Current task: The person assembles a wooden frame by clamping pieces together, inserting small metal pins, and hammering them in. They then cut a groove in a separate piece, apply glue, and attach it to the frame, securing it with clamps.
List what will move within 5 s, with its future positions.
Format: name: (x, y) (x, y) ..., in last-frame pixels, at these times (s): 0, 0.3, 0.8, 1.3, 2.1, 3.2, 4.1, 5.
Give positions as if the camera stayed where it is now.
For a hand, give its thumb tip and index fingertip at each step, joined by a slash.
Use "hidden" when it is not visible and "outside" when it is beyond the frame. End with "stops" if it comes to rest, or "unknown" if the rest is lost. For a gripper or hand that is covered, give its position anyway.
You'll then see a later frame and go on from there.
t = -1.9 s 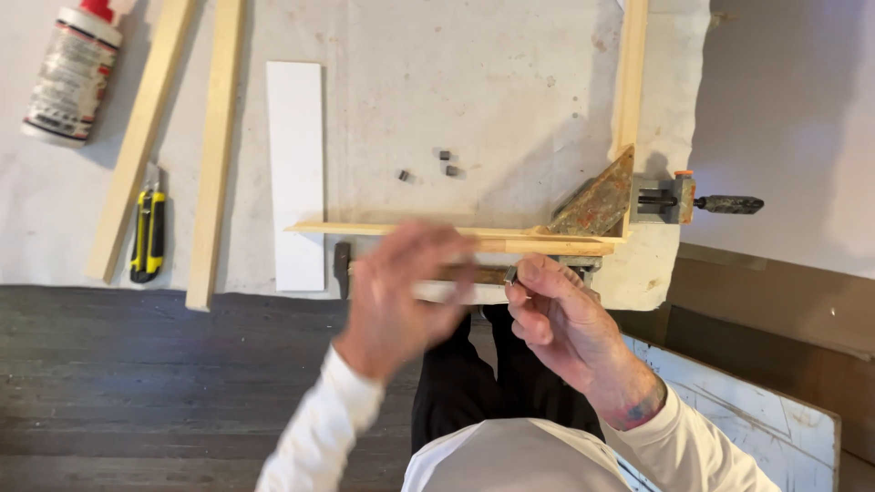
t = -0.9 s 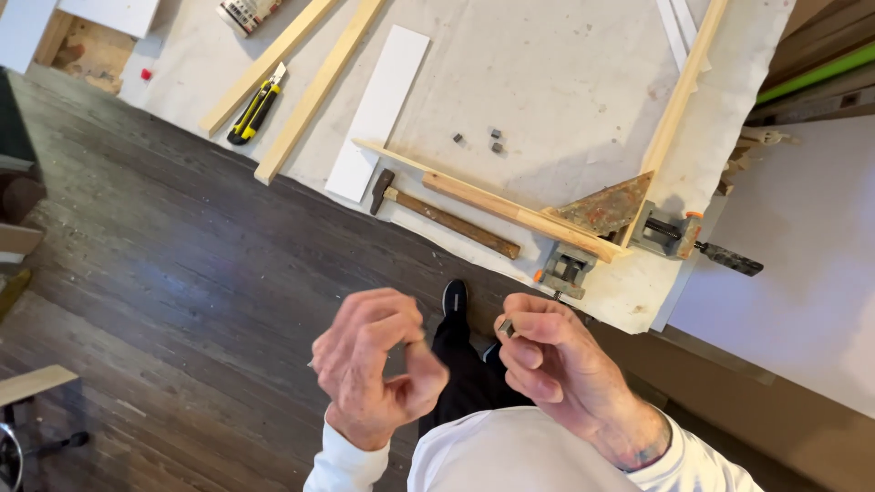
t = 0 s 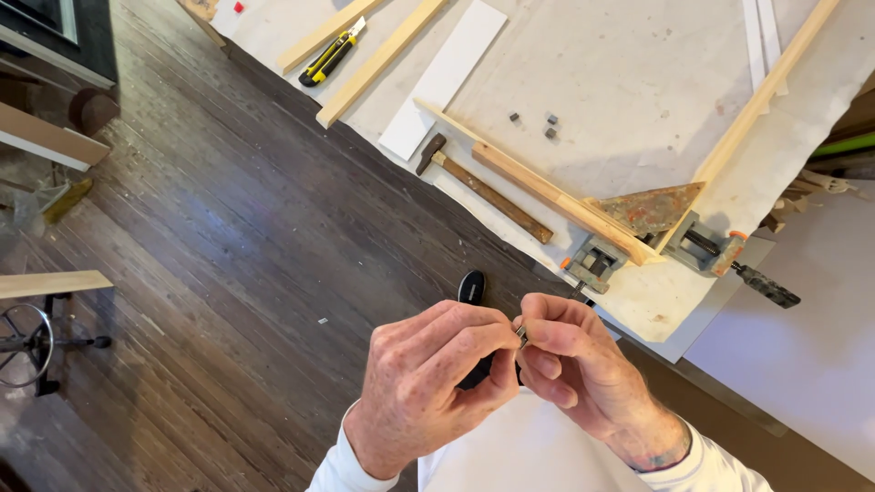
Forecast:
hammer with wooden handle: (484, 191) (484, 191) (484, 191) (484, 191) (471, 192) (712, 218) (763, 266) (688, 348)
small stack of metal V-nails: (522, 335) (525, 343) (519, 326) (485, 320) hidden hidden hidden hidden
left hand: (500, 333)/(509, 343) (505, 330)/(506, 346) (434, 322)/(436, 340) (478, 316)/(483, 315) (461, 290)/(467, 286) (657, 248)/(659, 246) (652, 246)/(654, 244) (651, 247)/(654, 251)
right hand: (525, 327)/(548, 347) (530, 337)/(556, 356) (520, 317)/(542, 334) (494, 330)/(487, 316) (483, 211)/(484, 191) (666, 246)/(686, 254) (685, 291)/(701, 305) (686, 398)/(691, 381)

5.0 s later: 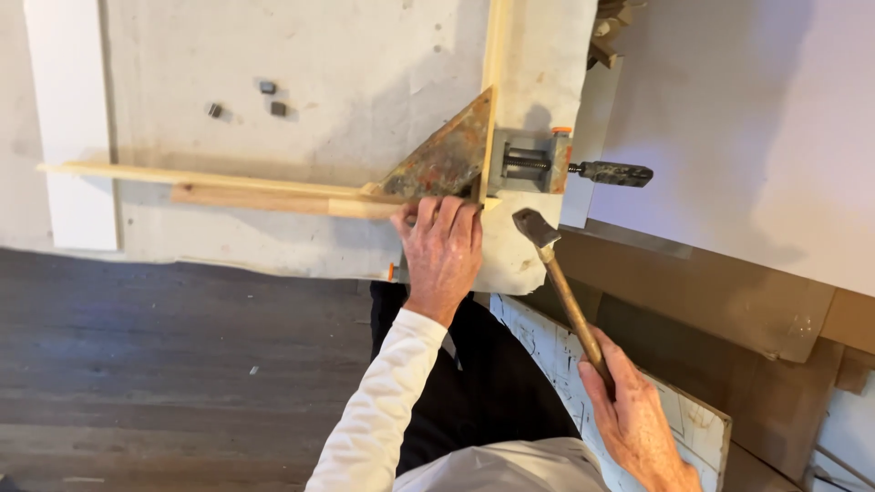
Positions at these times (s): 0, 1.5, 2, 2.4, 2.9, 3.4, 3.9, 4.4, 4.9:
hammer with wooden handle: (566, 298) (601, 321) (614, 383) (563, 323) (589, 285) (543, 281) (606, 296) (532, 270) (638, 295)
left hand: (470, 211)/(474, 219) (482, 232)/(459, 164) (465, 234)/(454, 149) (475, 226)/(466, 145) stops
right hand: (583, 368)/(583, 333) (617, 384)/(606, 357) (619, 449)/(617, 413) (579, 393)/(577, 387) (588, 361)/(585, 349) (570, 351)/(575, 352) (589, 359)/(581, 350) (556, 347)/(560, 347) (596, 358)/(586, 346)

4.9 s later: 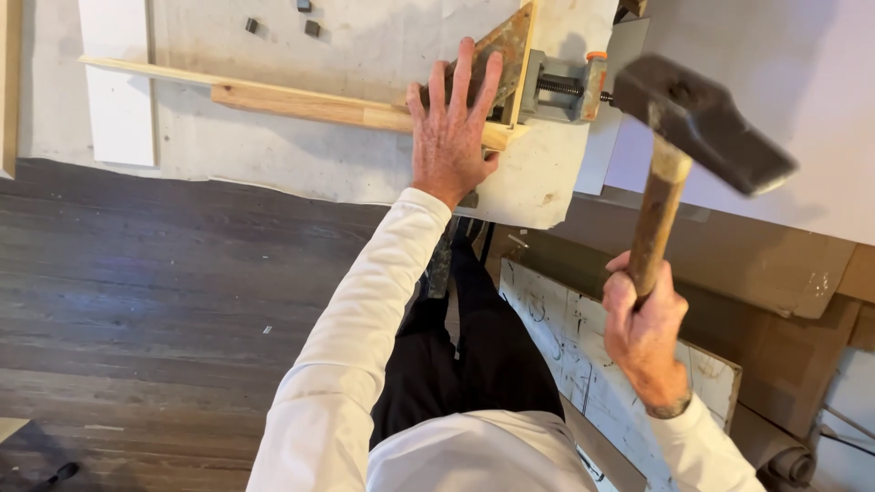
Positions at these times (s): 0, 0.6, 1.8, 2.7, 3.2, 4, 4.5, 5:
hammer with wooden handle: (660, 205) (577, 185) (282, 176) (288, 159) stops
black clamp screw handle: (644, 106) (644, 106) (644, 106) (628, 107) (620, 131) (644, 121) (645, 120) (649, 133)
black clamp screw handle: (437, 271) (437, 271) hidden (442, 253) (435, 260) (434, 263) (434, 281) (436, 273)
left hand: (494, 158)/(493, 60) (500, 161)/(494, 56) (340, 297)/(337, 316) (465, 248)/(451, 270) (459, 259)/(432, 267) (450, 267)/(430, 261) (435, 272)/(448, 286) (447, 280)/(434, 277)
right hand: (614, 274)/(604, 265) (597, 257)/(606, 264) (312, 197)/(315, 164) (589, 138)/(634, 126) (602, 132)/(612, 128) (668, 75)/(639, 146) (654, 120)/(660, 100) (664, 103)/(658, 119)

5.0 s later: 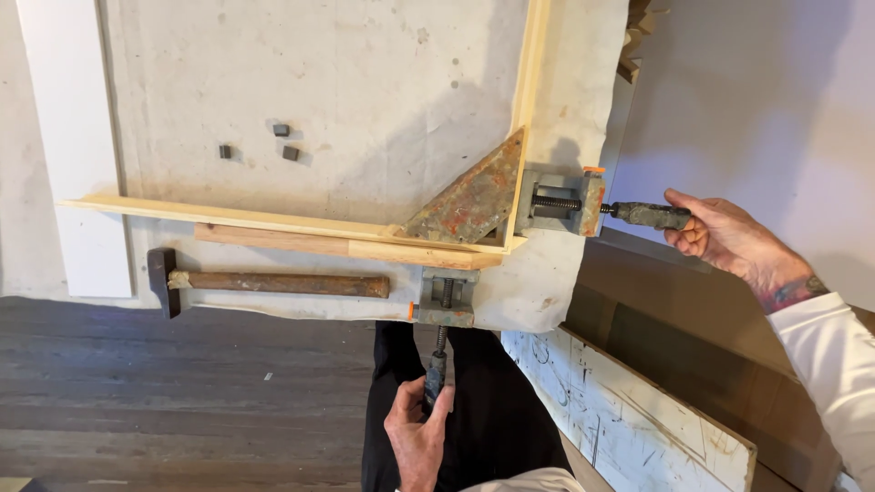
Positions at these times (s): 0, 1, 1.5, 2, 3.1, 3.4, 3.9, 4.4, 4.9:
paint-stained triangular block: (476, 201) (476, 201) (485, 185) (395, 111) (399, 126) stops
L-shaped wooden frame section: (506, 250) (506, 250) (506, 250) (506, 250) hidden hidden hidden outside outside
left hand: (447, 390)/(434, 384) (501, 260)/(417, 210) (491, 234)/(465, 158) (438, 182)/(409, 139) unknown
right hand: (669, 197)/(662, 206) (681, 207)/(685, 180) (696, 202)/(687, 183) (607, 139)/(603, 100) unknown

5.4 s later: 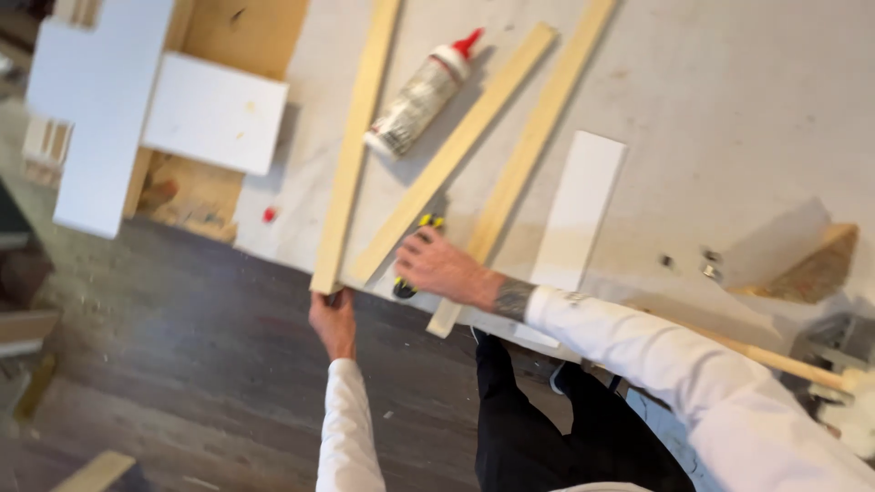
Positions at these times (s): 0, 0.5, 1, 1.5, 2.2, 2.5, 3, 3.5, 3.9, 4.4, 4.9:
yellow and black utility knife: (417, 254) outside outside outside outside outside outside outside outside outside outside
L-shaped wooden frame section: (353, 148) (359, 81) stops
left hand: (349, 286)/(326, 276) (632, 369)/(627, 345) (832, 391)/(863, 369) (829, 389)/(848, 370) (829, 394)/(837, 369) (826, 394)/(835, 369) (826, 394)/(835, 368) (825, 393)/(833, 369) (819, 395)/(830, 370) (816, 391)/(826, 366) (868, 412)/outside
right hand: (406, 269)/(408, 266) outside outside outside outside outside outside outside outside (852, 439)/(862, 410) outside

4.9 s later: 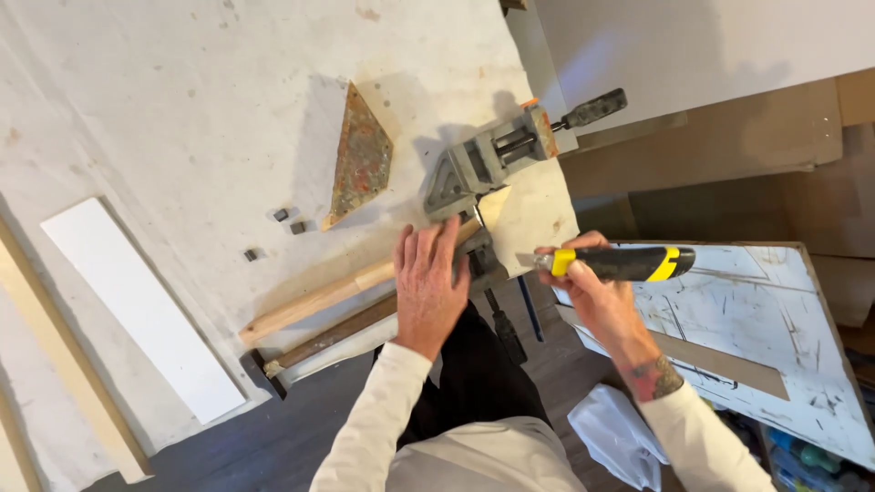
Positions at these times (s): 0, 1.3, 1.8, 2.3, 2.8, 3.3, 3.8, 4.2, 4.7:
yellow and black utility knife: (615, 264) outside outside outside stops
long wooden strip: (62, 348) (62, 348) (62, 348) outside outside outside outside outside hidden
short wooden strip: (14, 451) (14, 451) (14, 451) (14, 451) (14, 451) (14, 451) outside outside outside
left hand: (473, 263)/(460, 226) outside outside (112, 380)/(80, 375) (24, 418)/outside outside outside outside outside
right hand: (568, 264)/(565, 247) outside outside outside outside/(67, 440) outside outside outside unknown

